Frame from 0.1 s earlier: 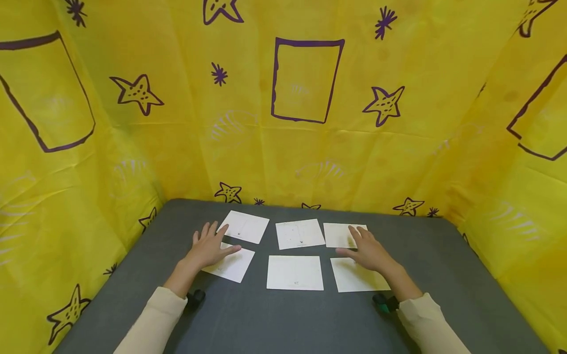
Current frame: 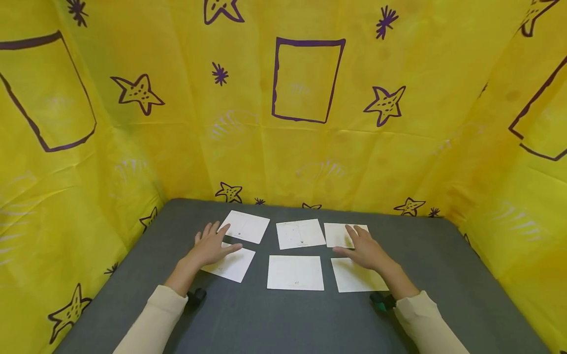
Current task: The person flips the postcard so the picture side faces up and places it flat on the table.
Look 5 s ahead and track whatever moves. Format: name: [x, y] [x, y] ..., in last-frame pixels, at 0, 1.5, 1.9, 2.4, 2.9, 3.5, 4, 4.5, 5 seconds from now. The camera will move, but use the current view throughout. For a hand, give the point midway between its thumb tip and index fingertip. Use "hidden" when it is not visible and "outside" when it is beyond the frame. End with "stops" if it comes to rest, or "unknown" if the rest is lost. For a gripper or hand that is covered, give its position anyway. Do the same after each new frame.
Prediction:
left hand: [230, 237] [231, 225] [230, 223] [230, 221] [230, 218] [229, 220] [224, 221] [222, 220] [218, 220]
right hand: [339, 238] [298, 225] [289, 223] [278, 220] [265, 219] [254, 226] [256, 225] [259, 225] [261, 225]

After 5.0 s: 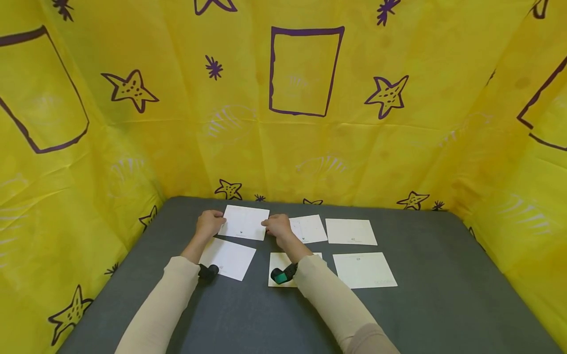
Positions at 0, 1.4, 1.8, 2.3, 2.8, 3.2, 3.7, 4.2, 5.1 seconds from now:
left hand: [218, 219] [217, 210] [215, 209] [214, 209] [217, 218] [216, 221] [214, 225] [217, 222] [266, 224]
right hand: [261, 223] [264, 218] [265, 215] [265, 214] [263, 221] [261, 225] [259, 229] [272, 223] [311, 219]

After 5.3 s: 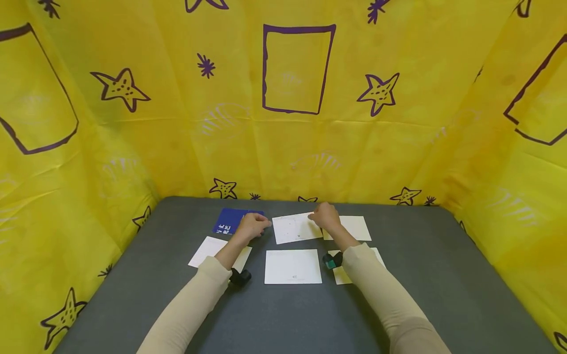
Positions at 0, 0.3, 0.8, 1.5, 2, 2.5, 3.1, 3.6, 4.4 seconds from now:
blue and white postcard with small text: [296, 228] [296, 228] [295, 228] [294, 225] [294, 226] [295, 224] [294, 219] [294, 215] [296, 213]
left hand: [266, 224] [269, 226] [274, 229] [271, 225] [269, 227] [269, 224] [268, 218] [269, 216] [269, 213]

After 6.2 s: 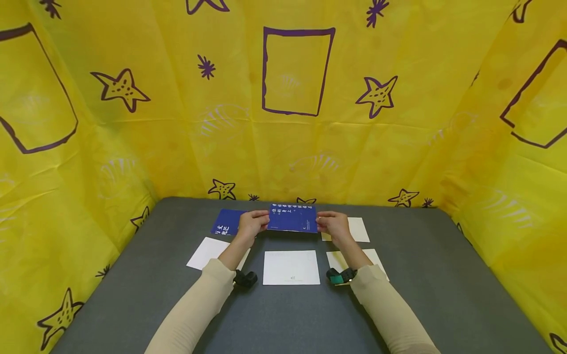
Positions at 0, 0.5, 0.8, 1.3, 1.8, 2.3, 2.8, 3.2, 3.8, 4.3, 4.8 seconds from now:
left hand: [266, 216] [266, 221] [265, 224] [265, 227] [271, 222] [293, 223] [313, 227] [327, 231] [326, 232] [323, 238] [321, 232]
right hand: [314, 218] [313, 222] [312, 224] [311, 226] [317, 220] [334, 215] [352, 217] [358, 226] [362, 229] stops

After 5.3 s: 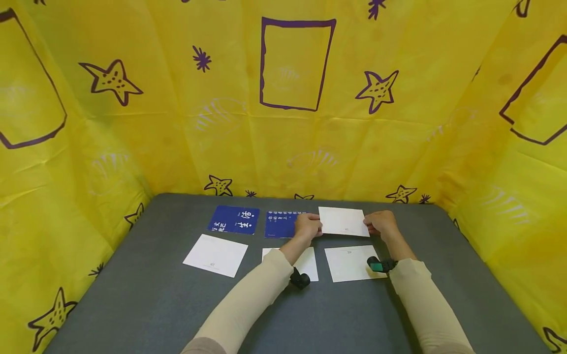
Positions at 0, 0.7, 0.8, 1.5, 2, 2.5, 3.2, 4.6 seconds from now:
right hand: [364, 222] [365, 216] [365, 216] [366, 212] [367, 211] [364, 218] [364, 223] [364, 224]

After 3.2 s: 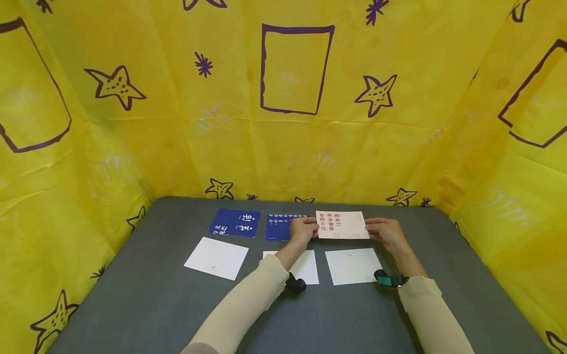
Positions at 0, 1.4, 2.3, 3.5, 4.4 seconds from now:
left hand: [316, 225] [317, 232] [296, 234] [232, 242] [198, 246]
right hand: [364, 225] [364, 226] [359, 223] [270, 247] [234, 260]

